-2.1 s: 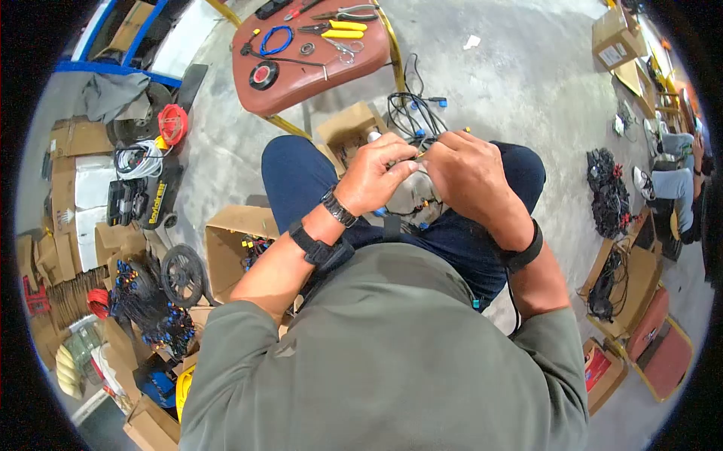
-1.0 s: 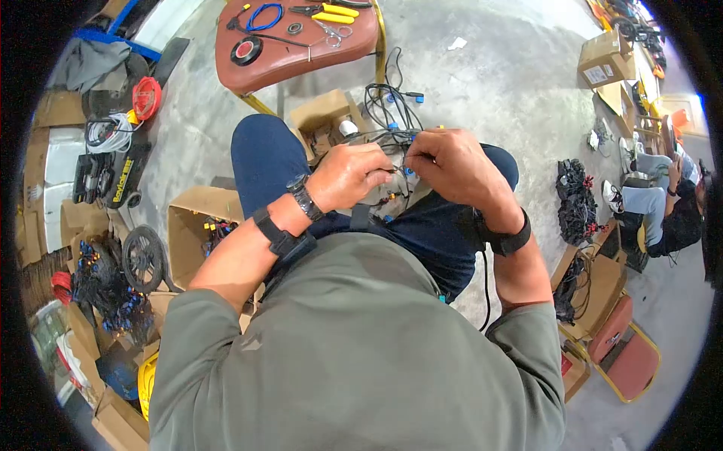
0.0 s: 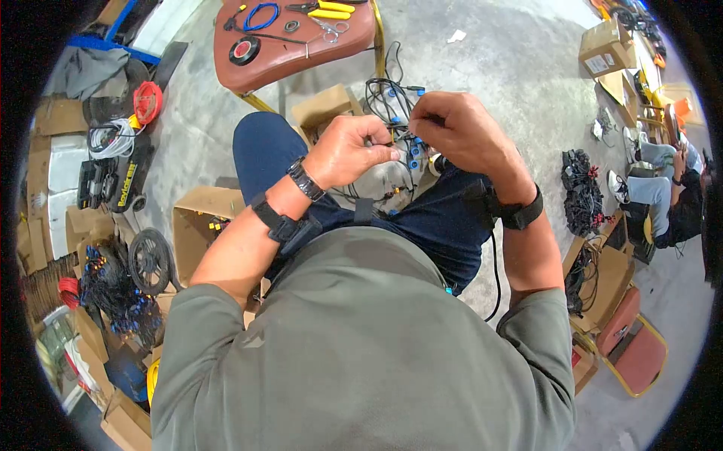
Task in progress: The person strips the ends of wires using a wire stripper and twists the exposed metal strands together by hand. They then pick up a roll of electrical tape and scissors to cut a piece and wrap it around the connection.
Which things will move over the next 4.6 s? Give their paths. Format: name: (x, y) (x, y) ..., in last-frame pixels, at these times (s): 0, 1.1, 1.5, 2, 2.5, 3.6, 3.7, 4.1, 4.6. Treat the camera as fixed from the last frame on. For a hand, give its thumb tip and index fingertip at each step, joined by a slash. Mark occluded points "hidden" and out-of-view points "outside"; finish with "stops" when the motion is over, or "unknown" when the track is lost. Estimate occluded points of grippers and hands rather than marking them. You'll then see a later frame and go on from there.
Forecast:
black cable harness with blue connectors and yellow and white wire ends: (402, 138) (394, 145) (388, 156) (385, 176) (379, 141) (377, 137) (375, 137) (376, 136) (374, 130)
left hand: (394, 155)/(384, 149) (381, 151)/(372, 148) (383, 169)/(383, 160) (394, 192)/(387, 179) (391, 161)/(384, 150) (379, 150)/(376, 148) (380, 150)/(378, 147) (382, 153)/(367, 142) (366, 146)/(352, 140)
right hand: (418, 124)/(422, 124) (415, 135)/(411, 116) (396, 144)/(390, 140) (398, 168)/(394, 163) (375, 138)/(377, 135) (384, 129)/(383, 127) (383, 130)/(381, 128) (388, 120)/(381, 115) (395, 105)/(393, 106)

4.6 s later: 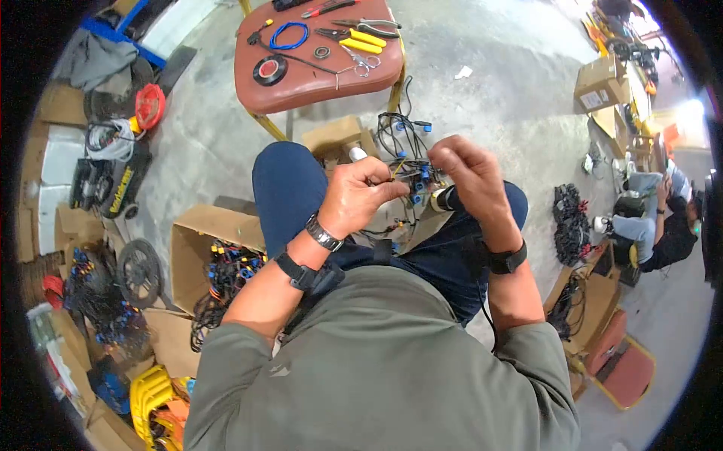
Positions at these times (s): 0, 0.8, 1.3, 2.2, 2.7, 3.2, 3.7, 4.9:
black cable harness with blue connectors and yellow and white wire ends: (411, 177) (390, 194) (389, 200) (372, 162) (356, 140) (360, 135) (369, 144) (383, 159)
yellow-handled wire stripper: (354, 39) (354, 39) (354, 39) (354, 39) (354, 39) (350, 38) (353, 34) (405, 170)
left hand: (402, 191)/(390, 185) (373, 169)/(372, 162) (370, 162)/(368, 157) (345, 160)/(347, 157) (350, 170)/(345, 161) (349, 179)/(348, 171) (350, 179)/(351, 170) (374, 161)/(372, 154)
right hand: (437, 157)/(433, 157) (390, 215)/(383, 219) (392, 219)/(387, 228) (386, 125)/(386, 121) (362, 55)/(357, 51) (361, 39)/(363, 30) (366, 31)/(366, 27) (422, 196)/(412, 171)

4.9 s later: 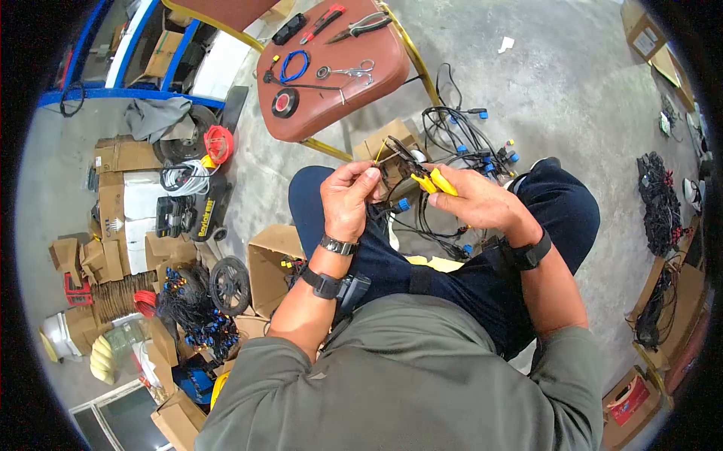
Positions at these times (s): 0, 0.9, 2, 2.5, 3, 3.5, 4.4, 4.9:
black cable harness with blue connectors and yellow and white wire ends: (386, 167) (389, 177) (394, 184) (395, 183) (397, 185) (401, 187) (401, 187) (402, 204)
yellow-handled wire stripper: (423, 173) (422, 185) (423, 188) (424, 190) (426, 193) (428, 194) (427, 197) (428, 207)
left hand: (374, 172)/(374, 165) (381, 183)/(376, 176) (388, 187)/(386, 183) (390, 187)/(385, 182) (390, 191)/(386, 185) (394, 191)/(391, 185) (394, 193)/(387, 181) (397, 218)/(400, 181)
right hand: (433, 201)/(422, 173) (436, 211)/(438, 198) (434, 213)/(437, 200) (435, 214)/(439, 204) (439, 217)/(445, 208) (441, 217)/(443, 207) (443, 221)/(445, 214) (450, 229)/(448, 217)

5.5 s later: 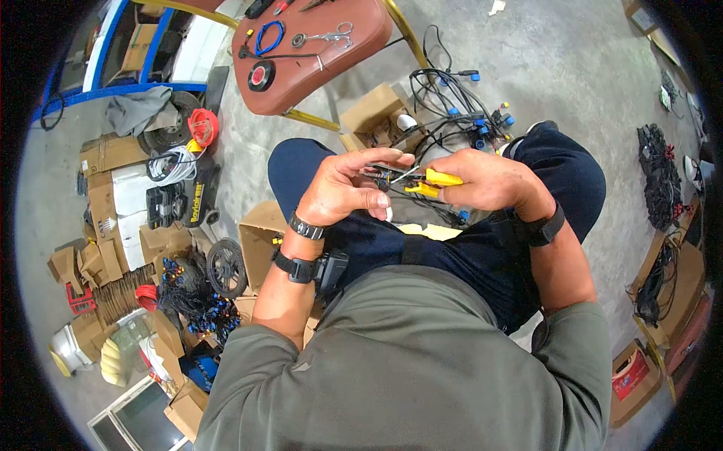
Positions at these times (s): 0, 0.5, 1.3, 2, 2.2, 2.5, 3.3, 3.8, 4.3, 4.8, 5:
black cable harness with blue connectors and yellow and white wire ends: (391, 180) (390, 186) (391, 190) (393, 194) (392, 192) (393, 193) (385, 170) (380, 125) (368, 129) stops
yellow-handled wire stripper: (419, 179) (420, 182) (418, 184) (415, 188) (416, 189) (416, 191) (414, 172) (403, 136) (392, 131) stops
left hand: (387, 199)/(398, 153) (389, 205)/(402, 159) (392, 209)/(400, 159) (396, 211)/(403, 162) (396, 209)/(401, 159) (395, 208)/(401, 159) (391, 177)/(380, 136) (378, 132)/(370, 131) (377, 130)/(364, 134) (383, 130)/(376, 133) (385, 130)/(377, 133)
right hand: (446, 198)/(440, 189) (447, 200)/(442, 196) (446, 205)/(433, 200) (443, 208)/(429, 200) (446, 209)/(428, 198) (445, 210)/(426, 197) (429, 196)/(425, 184) (400, 155)/(397, 149) (387, 139)/(385, 144) (390, 135)/(384, 120) (387, 136)/(382, 123)

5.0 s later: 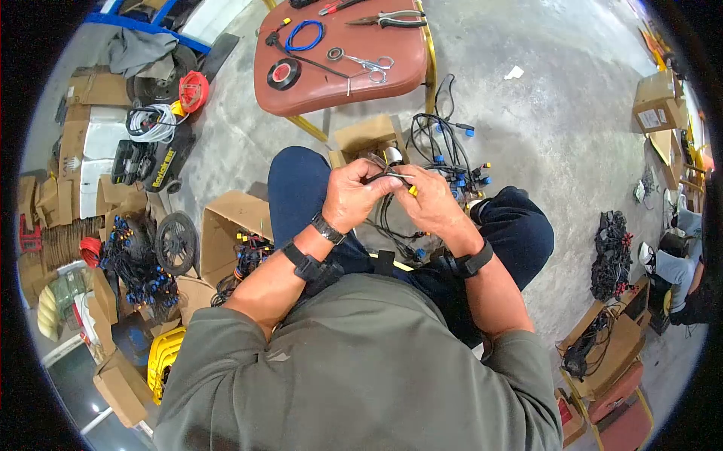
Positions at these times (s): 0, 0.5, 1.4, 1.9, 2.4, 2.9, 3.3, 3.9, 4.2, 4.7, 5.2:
left hand: (396, 182)/(386, 181) (394, 180)/(382, 183) (393, 179)/(381, 185) (395, 175)/(382, 179) (397, 173)/(384, 179) (384, 173)/(387, 173) stops
right hand: (396, 187)/(394, 173) (396, 185)/(392, 177) (394, 183)/(395, 181) (397, 184)/(399, 179) (397, 181)/(400, 174) (403, 176)/(405, 171) (399, 185)/(401, 185) (396, 189)/(396, 186) (395, 189)/(394, 187) (395, 189)/(394, 190) (395, 189)/(394, 194)

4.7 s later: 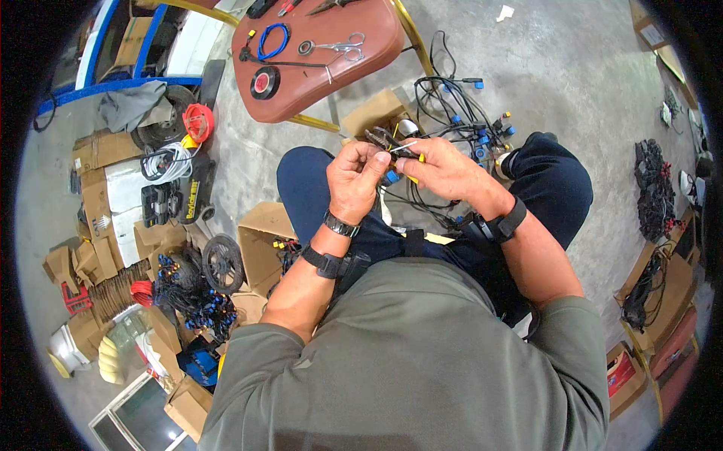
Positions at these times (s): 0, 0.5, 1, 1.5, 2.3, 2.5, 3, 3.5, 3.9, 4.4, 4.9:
black cable harness with blue connectors and yellow and white wire ends: (391, 151) (391, 151) (391, 151) (390, 152) (383, 156) (384, 156) (386, 157) (385, 157) (386, 155) (373, 160) (371, 158)
left hand: (385, 155)/(380, 158) (386, 154)/(381, 158) (384, 155)/(380, 158) (388, 155)/(381, 157) (404, 158)/(386, 166) (405, 158)/(386, 165) (405, 159)/(387, 168) (405, 157)/(385, 168) (406, 156)/(384, 166) (391, 161)/(366, 171) (391, 154)/(368, 164)
right hand: (399, 165)/(401, 166) (400, 165)/(403, 170) (402, 169)/(400, 165) (402, 167)/(403, 164) (400, 167)/(403, 164) (401, 167)/(402, 165) (402, 165)/(401, 163) (402, 162)/(400, 159) (405, 162)/(403, 155) (399, 180)/(409, 175) (399, 170)/(404, 169)

